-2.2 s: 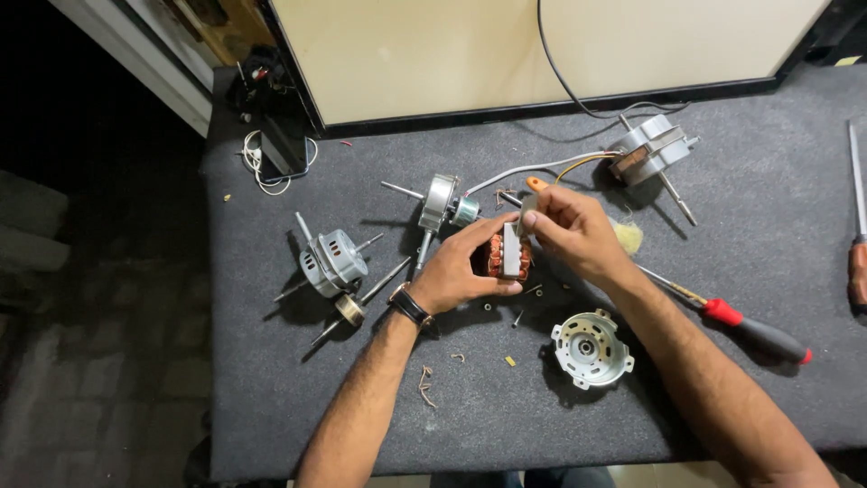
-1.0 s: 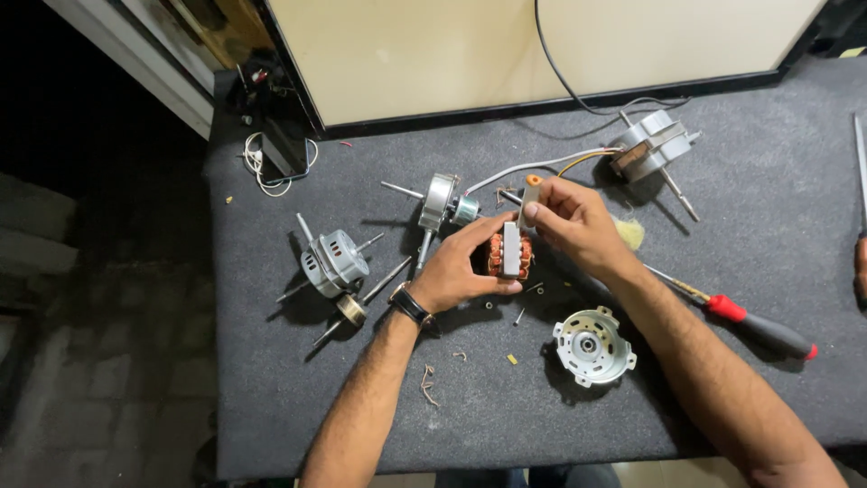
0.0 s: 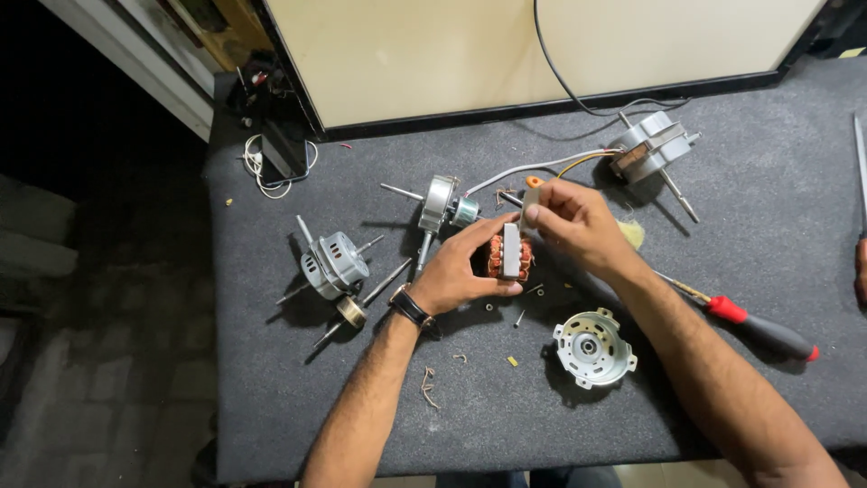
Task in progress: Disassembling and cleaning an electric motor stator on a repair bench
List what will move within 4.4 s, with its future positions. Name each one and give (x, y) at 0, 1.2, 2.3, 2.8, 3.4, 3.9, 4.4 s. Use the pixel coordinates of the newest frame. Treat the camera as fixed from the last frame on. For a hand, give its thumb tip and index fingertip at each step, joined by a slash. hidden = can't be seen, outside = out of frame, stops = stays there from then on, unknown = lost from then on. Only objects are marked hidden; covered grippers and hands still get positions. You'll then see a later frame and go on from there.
flat gray scraper strip: (528, 205) (524, 217) (521, 216) (513, 223) (513, 223) (516, 227) (512, 233)
right hand: (527, 210)/(538, 217) (522, 223)/(535, 230) (516, 220)/(528, 230) (506, 230)/(524, 236) (507, 230)/(521, 237) (512, 231)/(528, 242) (509, 242)/(525, 250)

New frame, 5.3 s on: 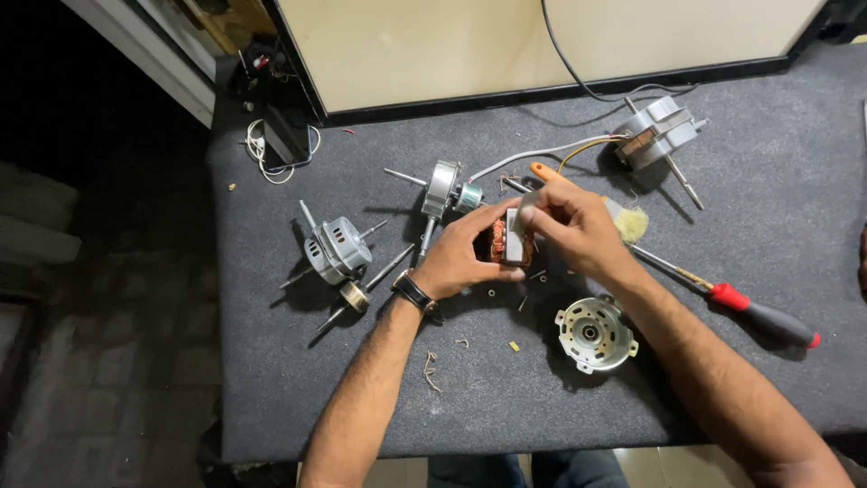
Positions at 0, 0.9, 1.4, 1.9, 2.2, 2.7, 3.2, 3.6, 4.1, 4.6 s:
flat gray scraper strip: (524, 210) (515, 230) (521, 221) (527, 217) (535, 199) (528, 207) (519, 218) stops
right hand: (517, 211)/(533, 221) (507, 242)/(528, 250) (520, 231)/(534, 241) (524, 225)/(543, 232) (532, 204)/(549, 214) (520, 218)/(537, 228) stops

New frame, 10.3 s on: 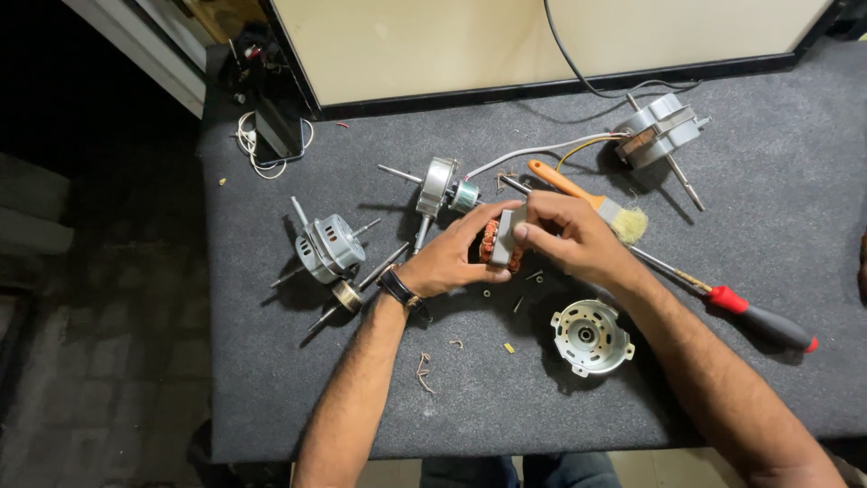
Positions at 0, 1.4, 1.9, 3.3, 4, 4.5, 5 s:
copper-wound motor stator: (501, 241) (500, 242) (501, 242) (502, 238) (507, 244) (511, 252) (504, 276)
flat gray scraper strip: (516, 224) (511, 228) (510, 234) (594, 282) stops
orange-handled paintbrush: (591, 201) (591, 201) (591, 201) (533, 247) (539, 207) (557, 207) (701, 326)
left hand: (516, 277)/(523, 197) (519, 278)/(522, 195) (520, 279)/(524, 196) (512, 283)/(512, 205) (514, 283)/(512, 210) (517, 298)/(520, 220) (519, 294)/(516, 246)
right hand: (514, 228)/(533, 240) (507, 232)/(527, 244) (507, 243)/(520, 254) (514, 253)/(517, 235) (527, 201)/(532, 203) (546, 197)/(549, 205) (685, 312)/(687, 302)

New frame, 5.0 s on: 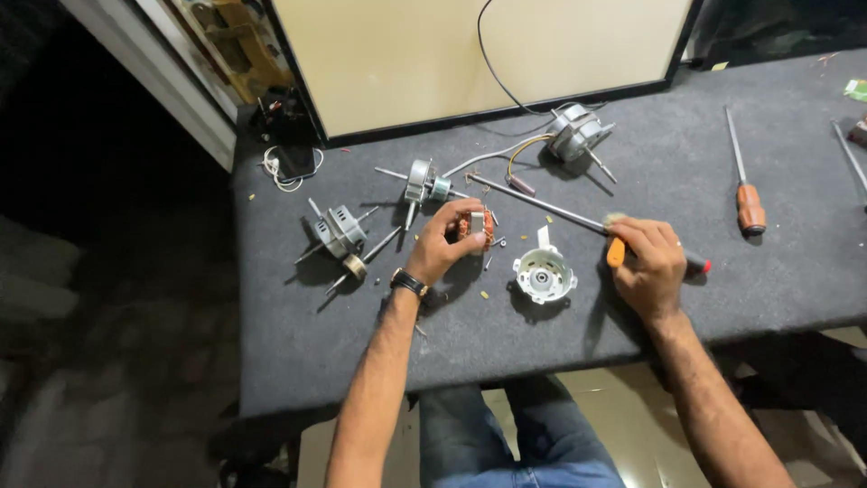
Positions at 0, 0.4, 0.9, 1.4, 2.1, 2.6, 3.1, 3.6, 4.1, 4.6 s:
orange-handled paintbrush: (616, 241) (611, 242) (604, 240) (604, 243) (604, 242) (605, 241) (601, 263) (606, 250) stops
left hand: (487, 238)/(482, 206) (462, 205)/(464, 210) (477, 212)/(470, 196) (478, 210)/(466, 194) (467, 203)/(461, 195) stops
right hand: (609, 240)/(607, 230) (614, 240)/(609, 230) (610, 240)/(602, 228) (609, 240)/(602, 228) (609, 239)/(602, 228) (610, 239)/(600, 229) (589, 221)/(581, 222) (554, 235)/(554, 221) stops

